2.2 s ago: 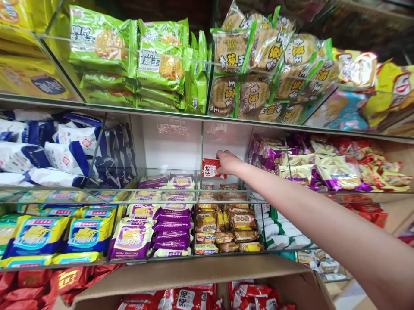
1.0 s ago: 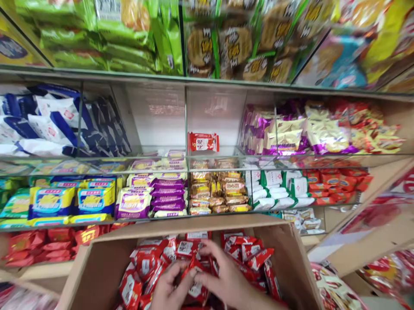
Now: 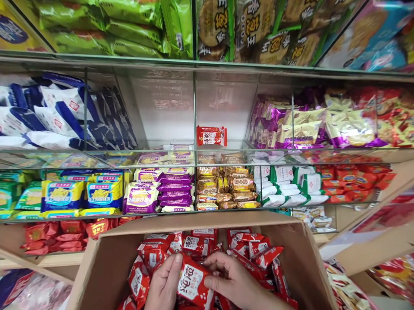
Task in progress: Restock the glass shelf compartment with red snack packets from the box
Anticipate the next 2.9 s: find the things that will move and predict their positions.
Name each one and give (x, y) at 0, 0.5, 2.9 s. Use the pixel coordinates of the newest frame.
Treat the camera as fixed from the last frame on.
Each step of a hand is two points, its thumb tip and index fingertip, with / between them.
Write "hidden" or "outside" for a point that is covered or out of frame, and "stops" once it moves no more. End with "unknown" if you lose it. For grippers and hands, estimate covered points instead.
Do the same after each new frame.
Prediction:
red snack packet: (193, 282) (197, 285) (208, 214)
left hand: (183, 258)/(183, 275) (191, 266)/(186, 284) (172, 234)/(177, 208)
right hand: (204, 281)/(203, 269) (204, 288)/(198, 271) (219, 225)/(219, 196)

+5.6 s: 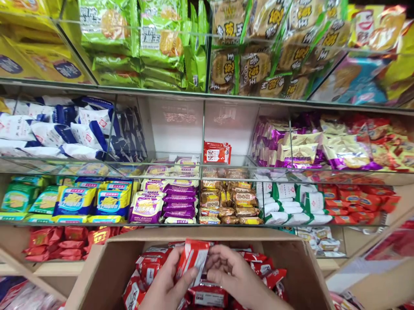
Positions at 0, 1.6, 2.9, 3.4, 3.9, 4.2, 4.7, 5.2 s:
red snack packet: (193, 261) hidden (216, 155) stops
red snack packet: hidden hidden (211, 292) (206, 294) (197, 298) (202, 277) (203, 268) (198, 271)

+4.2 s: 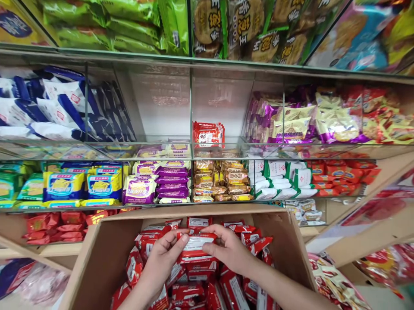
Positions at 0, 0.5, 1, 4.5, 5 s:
red snack packet: (196, 245) (197, 238) (192, 241) (207, 135) (213, 139)
left hand: (188, 234)/(190, 229) (184, 235)/(177, 228) (172, 231)/(173, 240) unknown
right hand: (204, 246)/(202, 232) (212, 225)/(213, 232) (215, 235)/(215, 244) (216, 145)/(210, 132) (221, 234)/(216, 224)

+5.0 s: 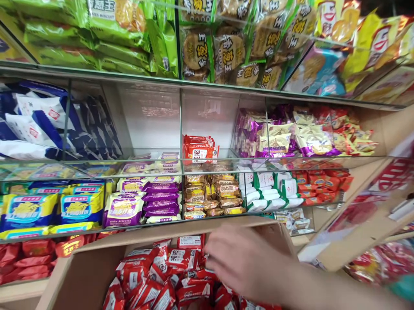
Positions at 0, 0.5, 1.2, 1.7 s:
red snack packet: hidden outside (196, 271) (196, 267)
right hand: (214, 260)/(209, 248) (236, 290)/(210, 266) (198, 294)/(196, 264) (209, 278)/(203, 260)

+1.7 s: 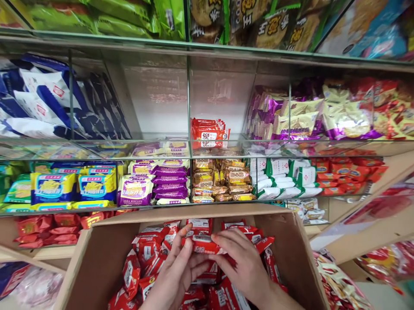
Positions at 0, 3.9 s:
red snack packet: (203, 245) (211, 145)
left hand: (188, 236)/(192, 225) (202, 259)/(203, 223)
right hand: (216, 256)/(210, 239) (211, 260)/(208, 223)

